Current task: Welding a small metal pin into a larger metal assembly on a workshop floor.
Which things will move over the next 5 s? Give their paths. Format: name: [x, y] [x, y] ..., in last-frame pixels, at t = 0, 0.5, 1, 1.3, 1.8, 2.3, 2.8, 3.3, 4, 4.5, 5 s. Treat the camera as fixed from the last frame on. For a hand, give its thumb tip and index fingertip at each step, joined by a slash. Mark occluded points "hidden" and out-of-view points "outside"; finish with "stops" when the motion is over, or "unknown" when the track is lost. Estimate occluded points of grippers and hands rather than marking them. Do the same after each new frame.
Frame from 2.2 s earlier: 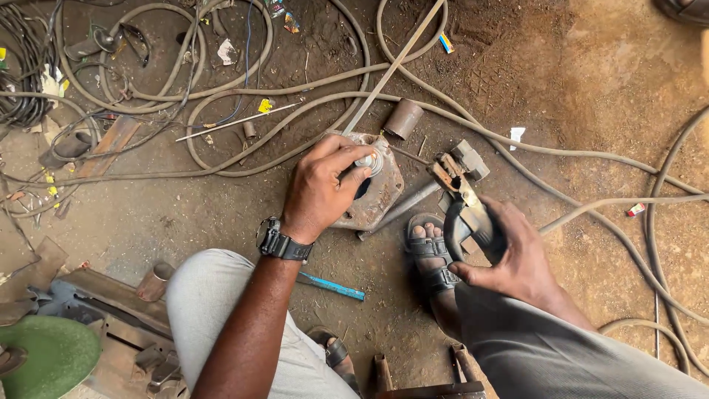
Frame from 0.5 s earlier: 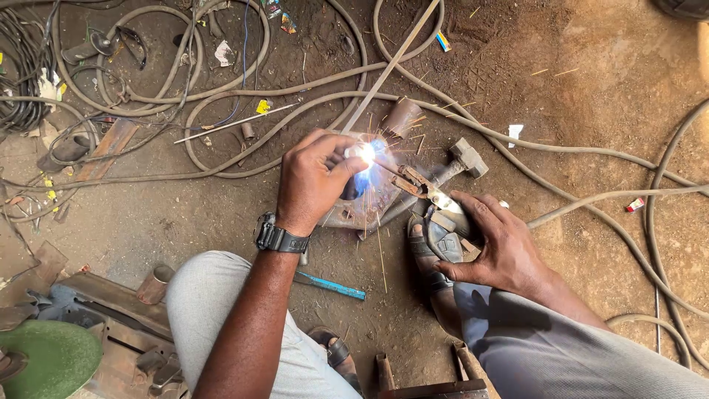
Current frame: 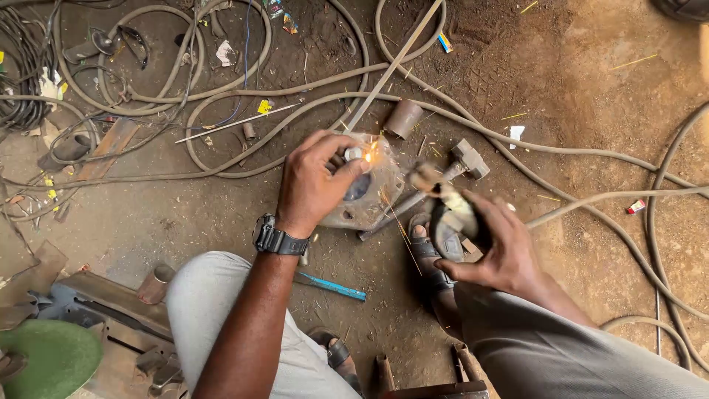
steel pin with bearing collar: [357, 157] [360, 165] [362, 148] [361, 147] [361, 146] [363, 148] [364, 146] [365, 146] [361, 145] [357, 145] [361, 138]
welding electrode holder: [454, 208] [467, 199] [460, 201] [453, 200] [446, 193] [447, 192] [447, 193] [444, 196] [480, 193] [479, 198] [462, 200]
left hand: [355, 164]/[350, 134] [354, 173]/[364, 148] [369, 144]/[355, 136] [368, 138]/[349, 144] [370, 137]/[351, 141] [371, 137]/[352, 142] [372, 138]/[351, 144] [372, 140]/[350, 145] [366, 142]/[353, 134] [359, 146]/[354, 133] [363, 124]/[353, 129]
right hand: [446, 265]/[469, 192] [454, 257]/[480, 187] [446, 261]/[471, 187] [442, 262]/[463, 185] [436, 256]/[456, 183] [437, 255]/[453, 184] [439, 258]/[454, 184] [437, 259]/[450, 186] [455, 242]/[491, 193] [453, 249]/[492, 200] [443, 257]/[476, 192]

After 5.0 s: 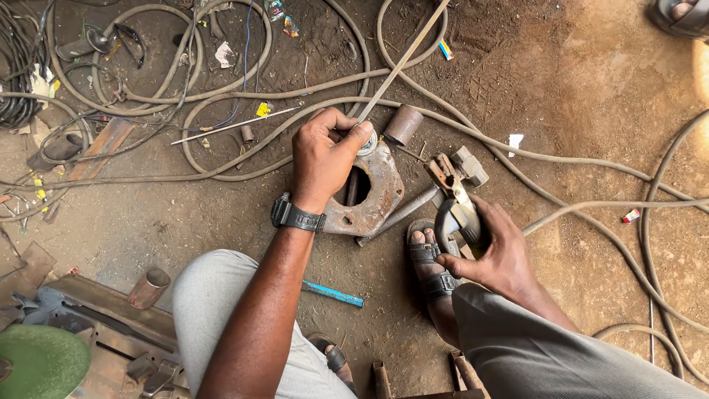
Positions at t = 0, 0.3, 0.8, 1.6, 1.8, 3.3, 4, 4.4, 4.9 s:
steel pin with bearing collar: [364, 141] [364, 139] [362, 140] [362, 140] [362, 138] [350, 154] [419, 193] [425, 175] [438, 188]
welding electrode holder: [461, 204] [453, 184] [440, 184] [438, 184] [438, 184] [553, 248] stops
left hand: [368, 127]/[357, 132] [364, 125]/[358, 129] [361, 126]/[356, 128] [356, 129]/[356, 131] [357, 128]/[355, 129] [288, 130]/[297, 136] [352, 164]/[375, 152] [357, 174]/[425, 161] [413, 229]/[458, 184]
right hand: [442, 260]/[474, 197] [439, 252]/[466, 176] [429, 247]/[448, 172] [429, 246]/[446, 170] [429, 246]/[446, 169] [461, 226]/[474, 178] [438, 231]/[431, 224] [446, 211]/[433, 212] [479, 212]/[452, 234]

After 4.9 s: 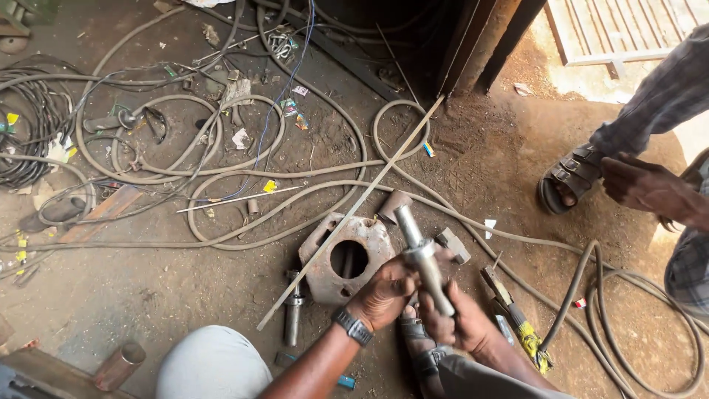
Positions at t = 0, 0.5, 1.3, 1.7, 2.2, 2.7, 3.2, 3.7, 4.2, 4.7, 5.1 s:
steel pin with bearing collar: [422, 257] [412, 262] [404, 272] [423, 282] [441, 274] [416, 266] [431, 263] [457, 279] [465, 285] [504, 321] [487, 293]
left hand: [411, 286]/[440, 253] [439, 269]/[434, 268] [421, 260]/[421, 265] [438, 292]/[447, 284] [440, 297]/[446, 269] [450, 267]/[430, 261] [456, 276]/[443, 259] [477, 302]/[466, 263] [477, 305]/[458, 261] [505, 318]/[476, 300] [494, 316]/[478, 271]
right hand: [455, 280]/[432, 302] [422, 325]/[418, 316] [422, 326]/[422, 321] [431, 338]/[427, 333] [432, 322]/[429, 308] [427, 319]/[430, 302] [438, 322]/[439, 300] [435, 319]/[435, 288] [573, 183]/[550, 181] [595, 163]/[570, 168] [476, 293]/[470, 268]

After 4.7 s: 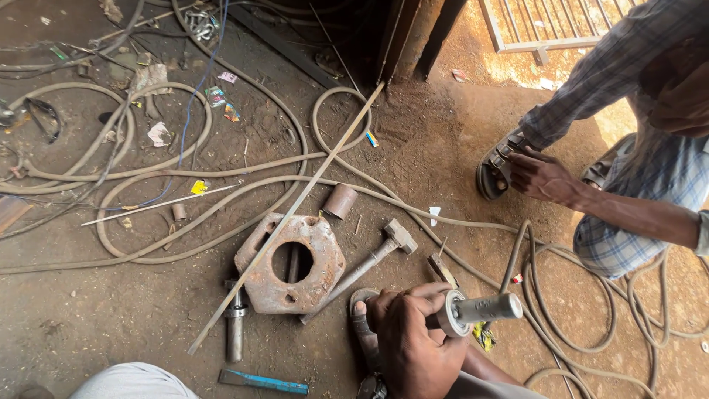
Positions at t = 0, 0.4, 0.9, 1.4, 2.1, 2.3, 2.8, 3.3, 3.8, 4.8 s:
steel pin with bearing collar: [459, 313] [443, 290] [398, 261] [390, 259] [396, 278] [392, 261] [348, 249] [332, 235] [329, 232] [327, 232]
welding electrode holder: [450, 284] [450, 284] [450, 284] [450, 284] [450, 284] [450, 284] [450, 284] [476, 285] [433, 282] [367, 266]
left hand: [465, 321]/[437, 308] [456, 322]/[436, 276] [405, 285]/[402, 263] [403, 275]/[396, 260] [382, 282]/[402, 273] [373, 279]/[392, 283] [354, 281]/[344, 276] [327, 263]/[310, 247] [322, 257]/[305, 242] [320, 258]/[304, 243]
right hand: [529, 151]/[507, 155] [430, 286]/[423, 262] [405, 306]/[407, 296] [401, 298]/[406, 290] [409, 346]/[402, 337] [390, 322]/[392, 320] [383, 327]/[387, 287] [479, 308]/[495, 287] [451, 288]/[444, 254] [372, 315]/[391, 246]

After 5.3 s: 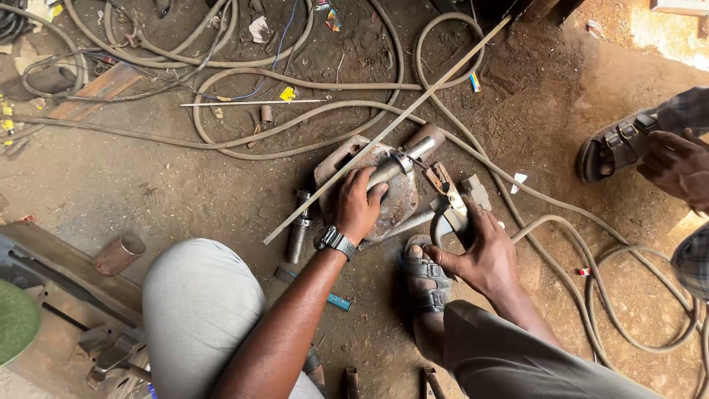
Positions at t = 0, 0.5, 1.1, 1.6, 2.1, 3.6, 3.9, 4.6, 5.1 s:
steel pin with bearing collar: [400, 162] [399, 163] [403, 167] [402, 164] [398, 167] [407, 180] [394, 165] [388, 167] [390, 160]
welding electrode holder: [454, 206] [450, 210] [453, 211] [456, 216] [443, 208] [473, 211] [458, 213] [450, 216] [449, 203]
left hand: [385, 184]/[374, 167] [385, 183]/[375, 167] [383, 183]/[377, 176] [381, 180]/[378, 176] [376, 179]/[383, 188] [384, 181]/[395, 202] [373, 170]/[382, 189] [372, 170]/[380, 184] [370, 168]/[376, 179]
right hand: [428, 254]/[470, 196] [424, 256]/[464, 197] [426, 256]/[468, 201] [429, 261]/[466, 209] [421, 254]/[460, 200] [437, 255]/[484, 207] [432, 253]/[471, 205] [425, 259]/[461, 210] [425, 248]/[463, 196]

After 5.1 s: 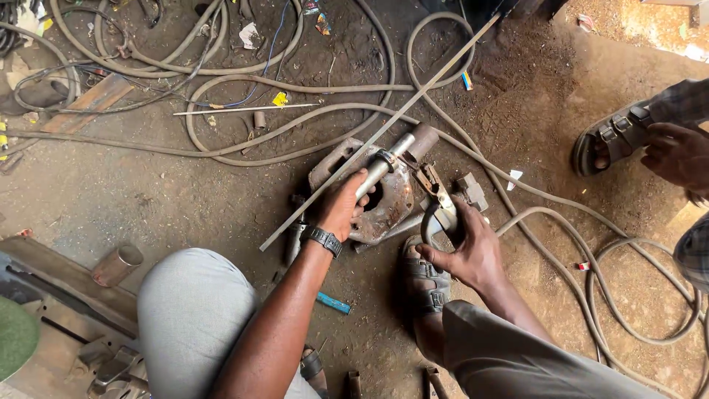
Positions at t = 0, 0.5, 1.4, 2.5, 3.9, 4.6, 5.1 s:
steel pin with bearing collar: [383, 164] [382, 164] [384, 167] [389, 168] [384, 170] [394, 169] [397, 181]
welding electrode holder: [442, 205] [438, 210] [442, 204] [461, 223] [442, 202] [531, 279] hidden
left hand: [363, 173]/[371, 184] [360, 170]/[369, 188] [359, 172]/[374, 193] [370, 176]/[382, 188] [363, 176]/[375, 200] [373, 193]/[387, 207] [384, 220]/[389, 203]
right hand: [422, 250]/[458, 197] [415, 253]/[448, 199] [421, 247]/[457, 195] [437, 263]/[472, 216] [423, 248]/[454, 193] [513, 289]/[550, 283] [469, 207]/[485, 186]

